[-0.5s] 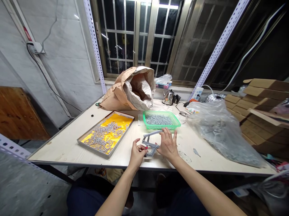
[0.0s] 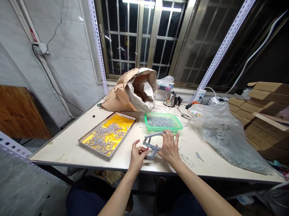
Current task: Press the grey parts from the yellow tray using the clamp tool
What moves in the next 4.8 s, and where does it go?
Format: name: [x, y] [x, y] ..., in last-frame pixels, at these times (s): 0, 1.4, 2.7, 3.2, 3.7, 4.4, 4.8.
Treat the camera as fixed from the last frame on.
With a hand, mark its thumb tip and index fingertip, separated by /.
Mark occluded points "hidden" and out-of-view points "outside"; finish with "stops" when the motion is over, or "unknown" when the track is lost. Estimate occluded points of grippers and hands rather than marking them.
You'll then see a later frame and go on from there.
small grey part: [147, 151] [143, 146] hidden hidden hidden hidden hidden
small grey part: hidden hidden hidden [132, 143] [150, 152] [151, 153] [151, 154]
left hand: [148, 152]/[140, 141] [140, 142]/[142, 147] [109, 137]/[109, 137] [132, 143]/[132, 141] [151, 151]/[144, 143] [151, 152]/[145, 143] [151, 153]/[144, 144]
right hand: [158, 144]/[161, 135] [155, 145]/[157, 144] [160, 148]/[163, 141] [163, 148]/[163, 138] [161, 149]/[163, 137] [164, 151]/[167, 137] [163, 152]/[166, 138]

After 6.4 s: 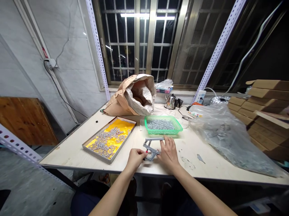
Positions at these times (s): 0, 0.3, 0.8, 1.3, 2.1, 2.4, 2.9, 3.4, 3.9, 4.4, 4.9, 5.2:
grey clamp tool: [153, 150] [158, 154] [158, 155] [158, 154] [155, 154] [155, 155] [156, 155] [154, 156] [149, 148] [154, 150] [160, 154] [157, 154]
small grey part: [146, 153] [147, 124] hidden hidden hidden hidden hidden hidden hidden hidden hidden hidden
small grey part: hidden hidden hidden [119, 140] [148, 157] [149, 159] [150, 159] [148, 161] [141, 150] [145, 152] hidden hidden
left hand: [148, 155]/[147, 156] [148, 126]/[148, 126] [112, 145]/[115, 144] [119, 143]/[121, 143] [149, 159]/[149, 161] [150, 161]/[149, 162] [152, 161]/[151, 162] [151, 164]/[149, 165] [139, 145]/[142, 153] [146, 150]/[143, 153] [135, 130]/[136, 132] [114, 149]/[116, 149]
right hand: [159, 150]/[160, 141] [163, 154]/[166, 146] [161, 156]/[165, 148] [162, 155]/[163, 146] [160, 154]/[161, 141] [161, 154]/[161, 141] [162, 156]/[164, 141] [161, 155]/[161, 144] [154, 147]/[157, 146] [159, 149]/[161, 141] [164, 155]/[167, 146] [162, 155]/[165, 147]

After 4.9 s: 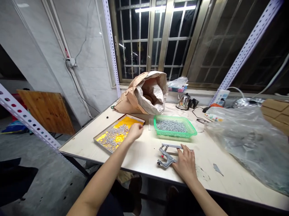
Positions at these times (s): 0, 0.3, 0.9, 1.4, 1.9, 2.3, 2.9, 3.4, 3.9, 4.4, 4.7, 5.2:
grey clamp tool: [168, 156] [166, 156] [164, 153] [165, 153] [164, 154] [163, 154] [160, 151] [169, 159] [169, 160] [168, 158] [164, 152] [163, 152]
small grey part: hidden hidden [158, 154] [159, 155] [159, 156] [158, 157] [154, 153] [164, 122] hidden hidden hidden hidden
small grey part: hidden hidden hidden hidden hidden hidden hidden hidden hidden [127, 131] [152, 151] [157, 153]
left hand: [143, 129]/[145, 131] [122, 145]/[124, 145] [159, 154]/[157, 155] [158, 156]/[158, 157] [158, 158]/[158, 160] [160, 158]/[157, 158] [157, 154]/[156, 158] [164, 123]/[160, 120] [122, 139]/[125, 139] [128, 135]/[128, 133] [154, 152]/[151, 152] [155, 153]/[150, 139]
right hand: [173, 158]/[177, 149] [171, 158]/[175, 149] [172, 153]/[172, 142] [172, 154]/[175, 141] [172, 155]/[175, 142] [170, 152]/[171, 147] [165, 149]/[168, 146] [176, 159]/[179, 151] [175, 160]/[177, 152] [173, 158]/[177, 149] [170, 153]/[172, 142] [171, 154]/[173, 140]

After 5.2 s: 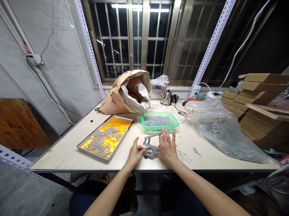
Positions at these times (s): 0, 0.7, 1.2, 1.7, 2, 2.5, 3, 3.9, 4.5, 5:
grey clamp tool: [152, 147] [153, 148] [153, 150] [152, 147] [150, 146] [157, 148] [159, 150] [156, 148] [154, 150] [151, 146]
small grey part: [146, 149] [147, 152] [147, 153] [146, 151] [143, 148] [143, 145] hidden hidden hidden hidden
small grey part: hidden hidden hidden hidden hidden hidden hidden [149, 152] [148, 154] [144, 147]
left hand: [145, 150]/[139, 137] [146, 153]/[142, 135] [148, 156]/[139, 138] [141, 147]/[133, 138] [141, 145]/[142, 150] [144, 142]/[144, 144] unknown
right hand: [160, 147]/[159, 134] [158, 150]/[160, 136] [159, 149]/[160, 138] [158, 148]/[158, 144] [155, 146]/[157, 143] [160, 147]/[163, 139] [164, 151]/[166, 143] [161, 148]/[162, 138] [160, 147]/[160, 138] [157, 147]/[159, 147]

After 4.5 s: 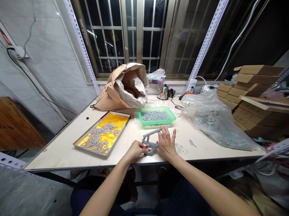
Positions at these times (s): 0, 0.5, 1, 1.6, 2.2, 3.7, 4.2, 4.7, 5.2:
grey clamp tool: [152, 144] [149, 141] [150, 142] [158, 144] [152, 140] [147, 141] [152, 142] [158, 145] [156, 144]
small grey part: [146, 148] [142, 142] [145, 145] hidden hidden hidden hidden hidden hidden
small grey part: hidden hidden hidden hidden [140, 142] [142, 144] [147, 145] hidden hidden
left hand: [149, 151]/[148, 152] [141, 137]/[141, 144] [147, 145]/[145, 149] [116, 133]/[119, 132] [140, 141]/[138, 140] [142, 141]/[143, 147] [146, 144]/[145, 147] [120, 125]/[122, 125] [112, 131]/[114, 131]
right hand: [158, 141]/[158, 132] [155, 140]/[157, 140] [155, 140]/[158, 133] [162, 144]/[165, 137] [158, 138]/[159, 128] [151, 138]/[154, 134] [157, 142]/[160, 134] [163, 145]/[165, 137] [159, 144]/[162, 135]

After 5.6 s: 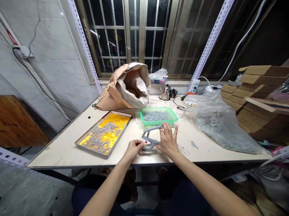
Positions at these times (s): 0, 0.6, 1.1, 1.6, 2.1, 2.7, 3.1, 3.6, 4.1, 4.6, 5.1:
grey clamp tool: [151, 140] [151, 142] [149, 141] [148, 141] [154, 139] [155, 145] [156, 145] [153, 141] [151, 144] [151, 146] [149, 147]
small grey part: hidden hidden hidden hidden hidden hidden hidden [139, 140] [145, 147] [146, 150] [144, 151]
left hand: [147, 143]/[144, 144] [148, 148]/[145, 149] [145, 145]/[143, 144] [140, 141]/[144, 145] [143, 140]/[143, 141] unknown
right hand: [155, 140]/[159, 129] [154, 142]/[158, 130] [155, 138]/[158, 134] [152, 140]/[156, 136] [157, 139]/[161, 130] [158, 145]/[162, 136] [157, 145]/[163, 136] [157, 141]/[160, 130] [156, 143]/[158, 131] [158, 145]/[159, 133] [155, 143]/[156, 136]

